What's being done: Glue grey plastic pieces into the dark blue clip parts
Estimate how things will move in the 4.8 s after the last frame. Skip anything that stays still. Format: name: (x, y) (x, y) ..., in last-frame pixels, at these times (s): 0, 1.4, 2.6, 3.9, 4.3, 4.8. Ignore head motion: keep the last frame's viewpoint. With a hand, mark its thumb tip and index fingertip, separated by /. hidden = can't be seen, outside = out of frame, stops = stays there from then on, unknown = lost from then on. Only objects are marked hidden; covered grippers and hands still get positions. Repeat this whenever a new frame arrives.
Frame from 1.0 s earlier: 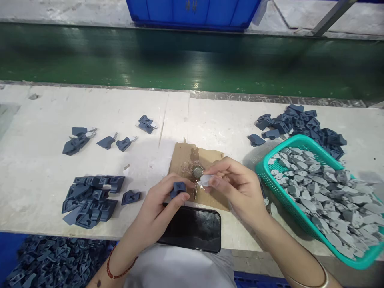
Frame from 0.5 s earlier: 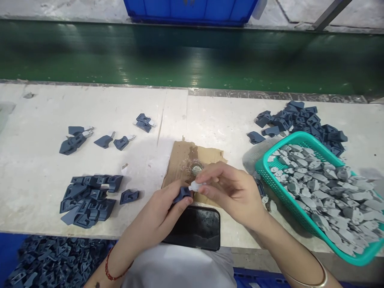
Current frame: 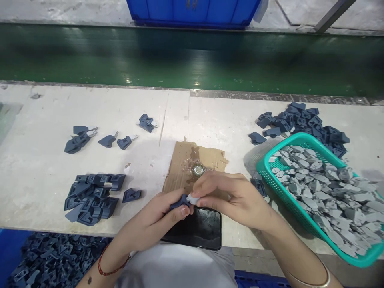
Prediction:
dark blue clip part: (181, 202) (59, 204) hidden (49, 171) stops
grey plastic piece: (193, 199) (86, 194) hidden (62, 161) stops
dark blue clip part: hidden hidden (79, 181) (170, 196) (176, 193) (174, 194)
grey plastic piece: hidden hidden (282, 162) hidden (199, 178) (195, 172)
left hand: (189, 203)/(187, 217) (95, 193)/(102, 189) (67, 166)/(82, 168) (175, 196)/(178, 195) (179, 194)/(185, 201) (176, 193)/(183, 204)
right hand: (196, 202)/(194, 202) (263, 168)/(251, 166) (279, 161)/(273, 158) (194, 166)/(203, 175) (193, 166)/(206, 179) (191, 165)/(203, 178)

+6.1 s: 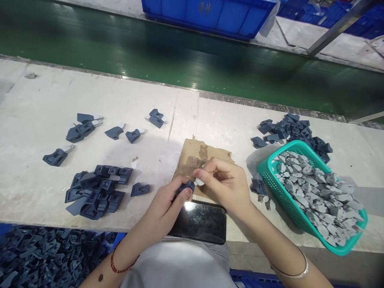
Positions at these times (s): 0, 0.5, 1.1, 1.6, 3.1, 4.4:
dark blue clip part: (186, 189) (184, 188) (184, 194) (185, 197) (186, 203) (28, 166)
grey plastic piece: (199, 182) (194, 183) (194, 192) (201, 195) (191, 191) (48, 153)
left hand: (189, 186)/(191, 199) (188, 185)/(190, 196) (186, 190)/(193, 200) (183, 190)/(191, 203) (193, 184)/(197, 204) (59, 165)/(63, 149)
right hand: (193, 170)/(206, 184) (190, 172)/(205, 187) (185, 177)/(199, 193) (210, 180)/(203, 196) (193, 170)/(200, 197) (271, 163)/(278, 161)

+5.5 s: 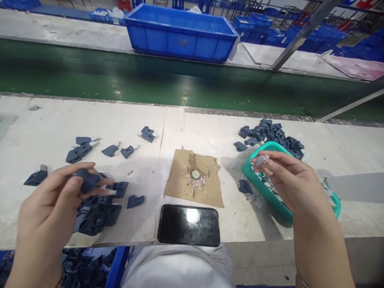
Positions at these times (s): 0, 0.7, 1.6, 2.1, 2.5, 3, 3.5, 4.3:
dark blue clip part: (86, 180) (180, 188) (178, 188) (179, 189) (179, 191) (179, 195) (179, 204) (177, 222)
grey plastic piece: (262, 161) (203, 169) (192, 170) (185, 182) (184, 184) (186, 189) (188, 199) (178, 205)
left hand: (82, 176)/(91, 165) (186, 195)/(188, 182) (187, 193)/(191, 189) (189, 194)/(191, 190) (189, 196)/(192, 190) (186, 197)/(188, 204) (191, 203)/(193, 213) (183, 216)/(191, 218)
right hand: (263, 157)/(260, 156) (205, 170)/(202, 167) (197, 166)/(203, 176) (188, 176)/(198, 189) (187, 179)/(197, 193) (186, 183)/(196, 198) (189, 189)/(193, 207) (177, 220)/(171, 195)

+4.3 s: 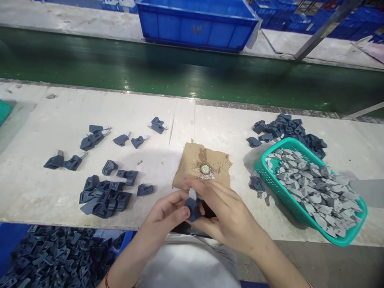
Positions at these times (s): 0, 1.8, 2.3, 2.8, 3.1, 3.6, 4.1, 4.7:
dark blue clip part: (192, 210) (57, 154) stops
grey plastic piece: (192, 194) (69, 147) stops
dark blue clip part: (110, 167) (115, 163) (154, 181) (181, 186) (185, 186) (185, 184) (180, 182) (179, 183)
grey plastic piece: hidden (268, 162) (217, 165) (211, 167) (208, 168) (205, 169) (213, 166) (217, 171)
left hand: (193, 206)/(200, 209) (119, 168)/(117, 159) (163, 186)/(161, 178) (188, 191)/(183, 184) (189, 191)/(189, 185) (189, 188)/(192, 182) (184, 181)/(186, 177) (186, 184)/(191, 183)
right hand: (187, 210)/(182, 185) (263, 163)/(266, 156) (219, 163)/(214, 160) (212, 165)/(209, 168) (206, 168)/(206, 173) (208, 167)/(205, 170) (215, 163)/(211, 162) (219, 163)/(216, 168)

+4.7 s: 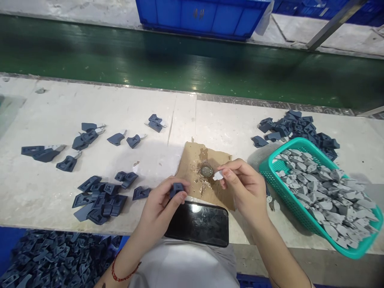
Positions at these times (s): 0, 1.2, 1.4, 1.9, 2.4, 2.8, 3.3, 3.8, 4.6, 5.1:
dark blue clip part: (177, 190) (185, 195) (184, 198) (189, 215) (192, 225) (184, 212) (121, 178) (54, 165) stops
grey plastic piece: (218, 176) (191, 193) (193, 195) (198, 209) (201, 210) (165, 188) (134, 171) (110, 166) (67, 157) (67, 157)
dark blue clip part: hidden hidden hidden hidden hidden hidden hidden hidden (142, 179) (188, 185)
grey plastic piece: hidden hidden hidden hidden hidden hidden hidden hidden (281, 164) (229, 168)
left hand: (184, 189)/(190, 188) (188, 198)/(201, 188) (190, 198)/(193, 210) (204, 210)/(196, 230) (205, 209)/(204, 227) (191, 210)/(190, 215) (135, 175)/(136, 169) (115, 181)/(123, 167) (142, 176)/(147, 170) (192, 189)/(195, 184)
right hand: (221, 167)/(218, 173) (191, 181)/(204, 201) (190, 181)/(202, 199) (193, 188)/(201, 211) (200, 191)/(207, 214) (193, 184)/(200, 209) (253, 166)/(247, 176) (274, 169)/(268, 166) (287, 161)/(275, 154) (229, 167)/(221, 165)

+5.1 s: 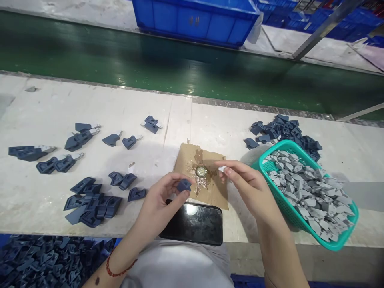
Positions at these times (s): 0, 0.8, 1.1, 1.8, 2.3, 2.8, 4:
dark blue clip part: (184, 186) (183, 185) (184, 187) (184, 188) (190, 203) (189, 207) (41, 168)
grey plastic piece: (223, 169) (205, 177) (198, 180) (194, 187) (191, 192) (190, 195) (50, 159)
left hand: (188, 189)/(190, 184) (188, 188)/(191, 180) (190, 189)/(193, 182) (189, 190)/(194, 187) (196, 202)/(205, 209) (196, 205)/(201, 211) (53, 164)/(53, 161)
right hand: (223, 168)/(215, 166) (202, 172)/(198, 174) (200, 176)/(199, 179) (188, 182)/(188, 188) (185, 214)/(179, 180) (186, 206)/(180, 188) (261, 168)/(265, 165)

